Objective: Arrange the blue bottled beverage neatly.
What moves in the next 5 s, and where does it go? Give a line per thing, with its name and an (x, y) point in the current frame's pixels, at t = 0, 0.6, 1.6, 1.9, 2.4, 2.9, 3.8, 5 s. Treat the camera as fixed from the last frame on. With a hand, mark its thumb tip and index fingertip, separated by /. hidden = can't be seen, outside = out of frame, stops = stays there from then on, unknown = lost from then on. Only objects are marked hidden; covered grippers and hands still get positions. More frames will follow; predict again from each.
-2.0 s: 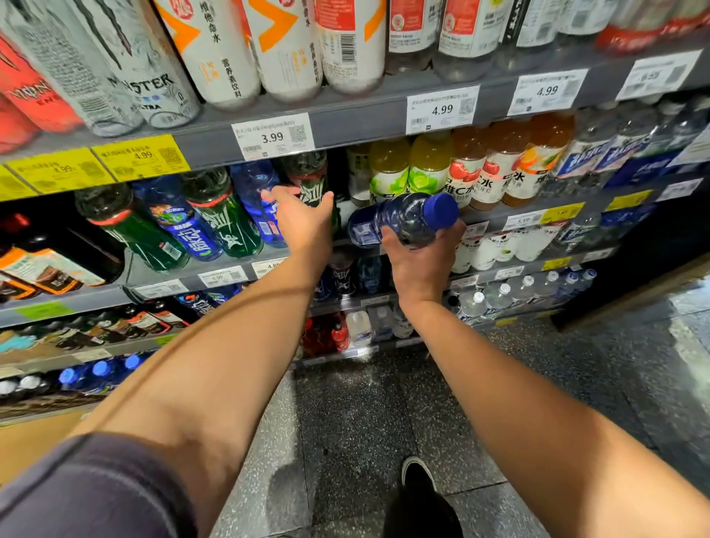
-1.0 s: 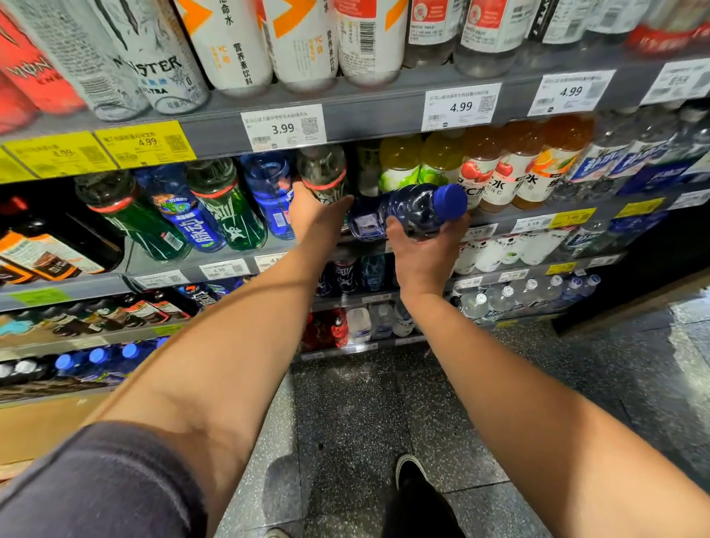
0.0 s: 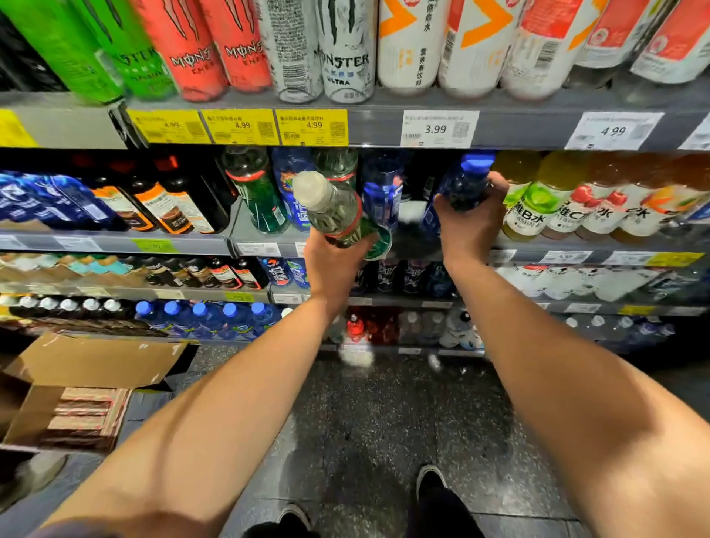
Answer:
blue drink bottle with lime label: (458, 191) (502, 234) (522, 249) (508, 251) (504, 249) (431, 243) (379, 190) (379, 191)
blue drink bottle with peach label: (383, 189) (383, 189) (390, 186) (383, 184) (376, 199) (309, 214) (272, 213) (262, 224)
dark green drink bottle: (342, 215) (391, 210) (469, 190) stops
left hand: (376, 235)/(348, 223) (422, 232)/(389, 221) (413, 214)/(395, 202) (411, 203)/(364, 195) (403, 212)/(372, 209) (348, 231)/(320, 226) (304, 240)/(276, 227) (296, 252)/(267, 237)
right hand: (439, 197)/(478, 180) (482, 238)/(533, 237) (507, 253)/(553, 250) (492, 257)/(538, 250) (490, 255)/(536, 250) (414, 250)/(459, 240) (358, 202)/(402, 180) (319, 196)/(367, 174)

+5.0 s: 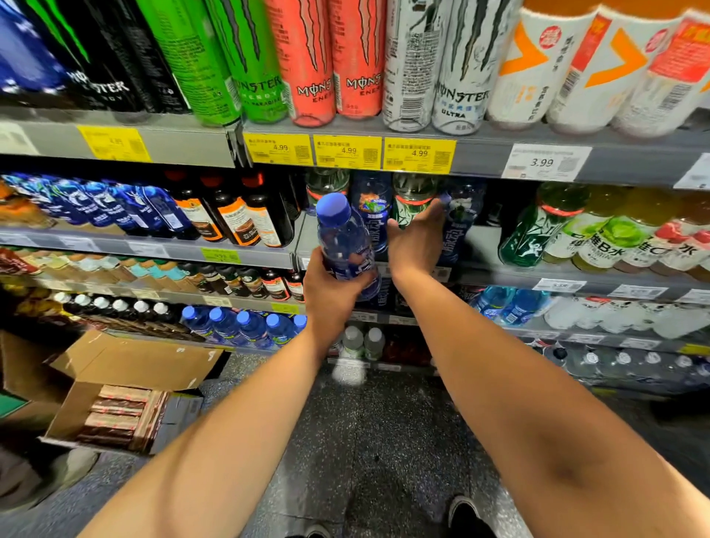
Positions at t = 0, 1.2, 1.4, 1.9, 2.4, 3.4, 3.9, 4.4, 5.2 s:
blue drink bottle with lime label: (458, 216) (458, 216) (458, 216) (458, 216) (457, 214) (435, 211) (408, 208) stops
blue drink bottle with peach label: (347, 244) (389, 244) (389, 244) (373, 246) (357, 248) (330, 254) (313, 252) (282, 263) (251, 262)
dark green drink bottle: (413, 203) (525, 247) (519, 227) (502, 212) stops
dark green drink bottle: (326, 184) (326, 184) (326, 184) (326, 184) (326, 184) (326, 184) (326, 184) (325, 202) (327, 206)
left hand: (372, 272)/(345, 255) (419, 269)/(393, 253) (418, 273)/(389, 254) (403, 271)/(376, 255) (387, 272)/(356, 260) (362, 275)/(327, 255) (344, 273)/(310, 258) (306, 293)/(280, 274) (278, 289)/(246, 270)
right hand: (394, 217)/(444, 199) (494, 251)/(562, 249) (490, 240)/(531, 231) (484, 210)/(522, 204) (453, 222)/(485, 216) (417, 227)/(445, 231) (387, 225)/(423, 221) (306, 223)/(346, 208) (303, 220)/(340, 216)

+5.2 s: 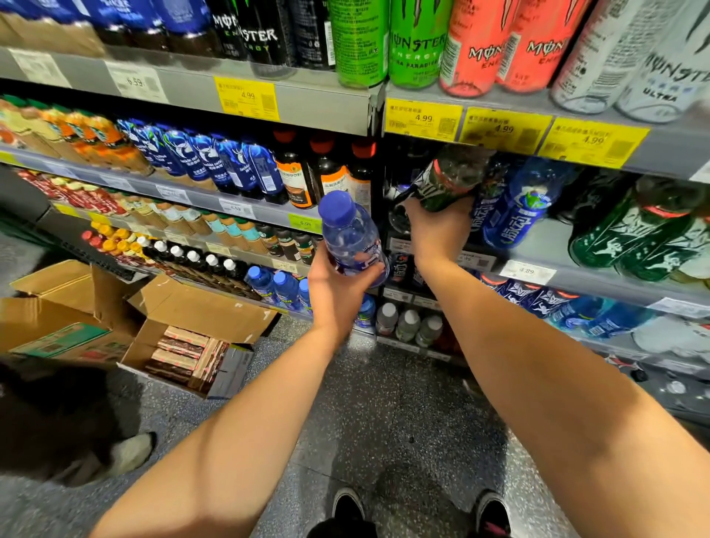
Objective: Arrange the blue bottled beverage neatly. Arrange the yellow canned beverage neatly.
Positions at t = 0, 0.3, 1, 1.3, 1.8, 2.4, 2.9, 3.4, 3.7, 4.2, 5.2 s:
blue drink bottle with lime label: (521, 205) (521, 205) (521, 205) (521, 205) (521, 205) (526, 199) (525, 197) (525, 197) (530, 203) (565, 184) hidden
blue drink bottle with peach label: (353, 237) (354, 233) (395, 192) (416, 184) (436, 186) (432, 191) stops
dark green drink bottle: (437, 186) (446, 200) (569, 246) (571, 245) (614, 252) (609, 217) (597, 209) (592, 208) (592, 211) (644, 193) hidden
left hand: (378, 269)/(348, 245) (381, 266)/(355, 250) (433, 207)/(403, 201) (444, 200)/(421, 194) (475, 215)/(445, 203) (540, 228)/(513, 206) (542, 218)/(497, 193) (532, 213)/(495, 194) (541, 223)/(503, 205) (635, 157)/(608, 154) unknown
right hand: (411, 199)/(447, 198) (421, 222)/(442, 217) (521, 266)/(550, 260) (525, 266)/(557, 258) (546, 267)/(595, 259) (550, 240)/(595, 227) (567, 233)/(593, 221) (555, 230)/(594, 219) (561, 239)/(591, 227) (653, 156)/(658, 156) unknown

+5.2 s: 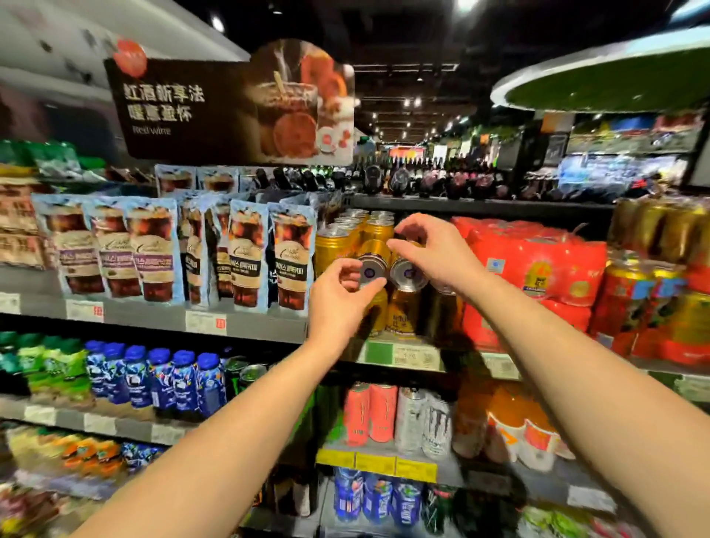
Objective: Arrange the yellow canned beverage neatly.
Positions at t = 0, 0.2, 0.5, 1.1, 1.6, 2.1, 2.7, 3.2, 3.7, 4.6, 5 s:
gold Red Bull can: (446, 284) (446, 284) (446, 284) (446, 284) (446, 284) (446, 284) (446, 284) (446, 271) (447, 272) (448, 259) (448, 263)
left hand: (384, 278)/(364, 268) (381, 269)/(363, 252) (380, 271)/(359, 250) (374, 275)/(360, 256) (373, 285)/(358, 269) (380, 284)/(360, 269) (390, 290)/(382, 285) (433, 252)/(411, 225) (428, 251)/(400, 247) (423, 246)/(407, 252) (430, 254)/(406, 240)
right hand: (390, 244)/(396, 235) (391, 236)/(388, 227) (381, 239)/(383, 246) (365, 238)/(383, 232) (371, 256)/(387, 232) (374, 261)/(387, 237) (387, 223)/(386, 214) (425, 259)/(449, 252) (431, 249)/(441, 246) (439, 257)/(455, 234) (449, 266)/(441, 245)

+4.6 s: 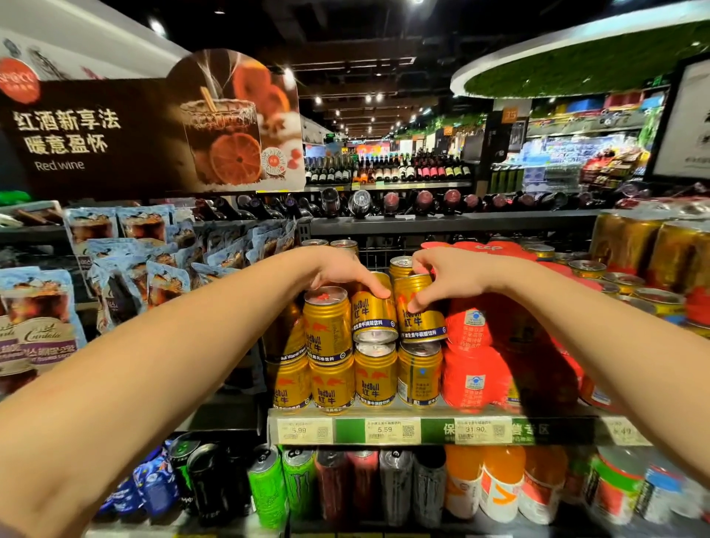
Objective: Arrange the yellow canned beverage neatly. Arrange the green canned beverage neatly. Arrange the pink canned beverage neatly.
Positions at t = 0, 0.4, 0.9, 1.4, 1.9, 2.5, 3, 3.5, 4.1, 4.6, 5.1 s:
gold Red Bull can: (419, 307) (421, 317) (424, 324) (425, 322) stops
left hand: (389, 298)/(371, 304) (397, 308)/(369, 287) (406, 324)/(367, 296) (398, 320)/(369, 291) (397, 322)/(371, 289) (382, 430)/(366, 376) (304, 514)/(293, 490) (263, 493)/(257, 456) (266, 488)/(262, 467) (314, 495)/(315, 464) (345, 473)/(329, 449)
right hand: (408, 311)/(425, 280) (421, 323)/(410, 294) (428, 331)/(402, 291) (427, 331)/(407, 290) (422, 328)/(406, 286) (382, 443)/(381, 395) (320, 537)/(325, 502) (287, 486)/(301, 447) (280, 473)/(308, 465) (344, 475)/(372, 450) (346, 458)/(372, 452)

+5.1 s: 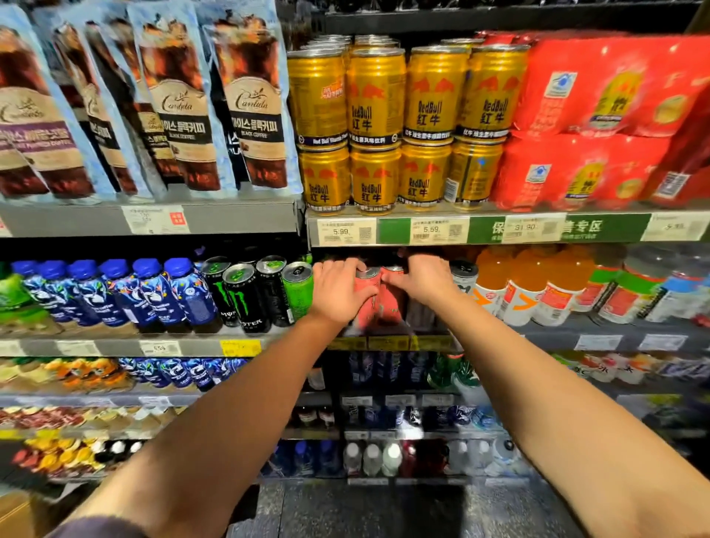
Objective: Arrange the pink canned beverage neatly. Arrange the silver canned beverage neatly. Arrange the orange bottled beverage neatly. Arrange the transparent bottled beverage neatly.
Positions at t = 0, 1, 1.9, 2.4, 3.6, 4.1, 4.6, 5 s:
silver Monster can: (463, 277) (456, 297) stops
clear bottle with green and red label: (633, 288) (633, 288) (633, 288) (633, 288) (637, 276) (635, 277) (636, 277) (654, 283)
left hand: (380, 285)/(362, 267) (432, 301)/(430, 272) (482, 311)/(482, 302) (550, 299)/(512, 284) (611, 305)/(593, 286) (606, 294)/(598, 285) (602, 294)/(584, 283) (607, 294)/(575, 277)
right hand: (380, 272)/(404, 270) (460, 291)/(471, 274) (504, 312)/(517, 301) (557, 288)/(576, 279) (621, 298)/(649, 292) (621, 296)/(648, 293) (614, 298)/(649, 291) (632, 308)/(666, 300)

